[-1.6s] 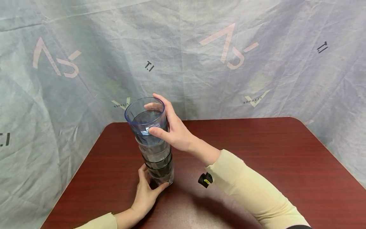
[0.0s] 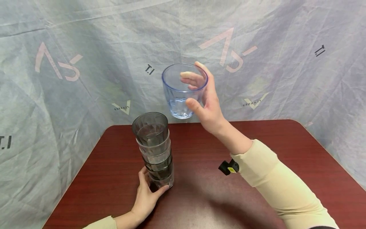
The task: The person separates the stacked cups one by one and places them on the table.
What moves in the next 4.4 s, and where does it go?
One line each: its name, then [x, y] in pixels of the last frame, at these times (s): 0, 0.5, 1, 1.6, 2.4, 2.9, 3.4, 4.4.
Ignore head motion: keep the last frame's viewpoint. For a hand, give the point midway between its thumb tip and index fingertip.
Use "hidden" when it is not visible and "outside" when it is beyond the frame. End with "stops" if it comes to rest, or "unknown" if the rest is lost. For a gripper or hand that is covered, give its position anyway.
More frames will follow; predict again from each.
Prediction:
blue translucent cup: [184, 90] [200, 103] [200, 118] [199, 127] [199, 133] stops
right hand: [193, 79] [206, 95] [203, 114] [202, 123] [202, 129] [205, 125] [204, 114] [159, 125]

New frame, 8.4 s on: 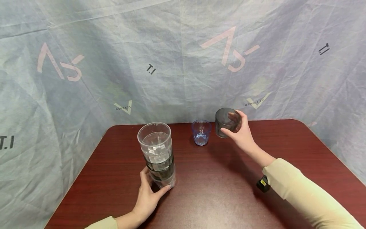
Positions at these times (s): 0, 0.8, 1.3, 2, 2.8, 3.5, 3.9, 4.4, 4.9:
smoky gray translucent cup: [228, 123] [224, 132] stops
right hand: [230, 120] [227, 128] [227, 128] [216, 115] [164, 132] [156, 137] [156, 138] [156, 138] [158, 132]

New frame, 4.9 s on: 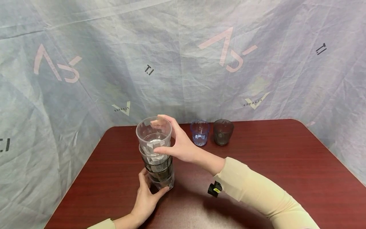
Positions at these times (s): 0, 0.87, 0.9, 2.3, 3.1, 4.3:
clear plastic cup: [154, 135] [191, 116] [194, 115] [250, 118] [249, 131] [246, 131]
right hand: [156, 133] [195, 108] [197, 108] [254, 114] [252, 127] [250, 126]

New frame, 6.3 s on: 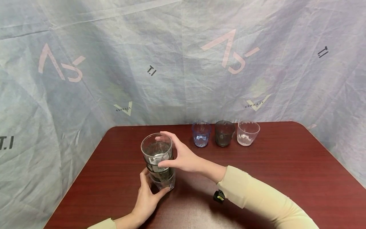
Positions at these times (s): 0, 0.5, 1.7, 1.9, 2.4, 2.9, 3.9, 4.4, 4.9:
clear glass cup: [157, 151] [157, 151] [158, 149] [160, 145] [175, 132] [217, 128] [277, 122] [276, 126] [272, 133]
right hand: [159, 149] [159, 149] [160, 147] [162, 143] [178, 128] [219, 126] [281, 119] [279, 123] [276, 129]

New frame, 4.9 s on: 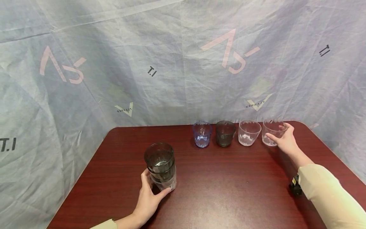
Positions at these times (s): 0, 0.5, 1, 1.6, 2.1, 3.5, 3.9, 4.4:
right hand: [278, 129] [278, 129] [273, 115] [214, 127] [174, 145] [161, 158] stops

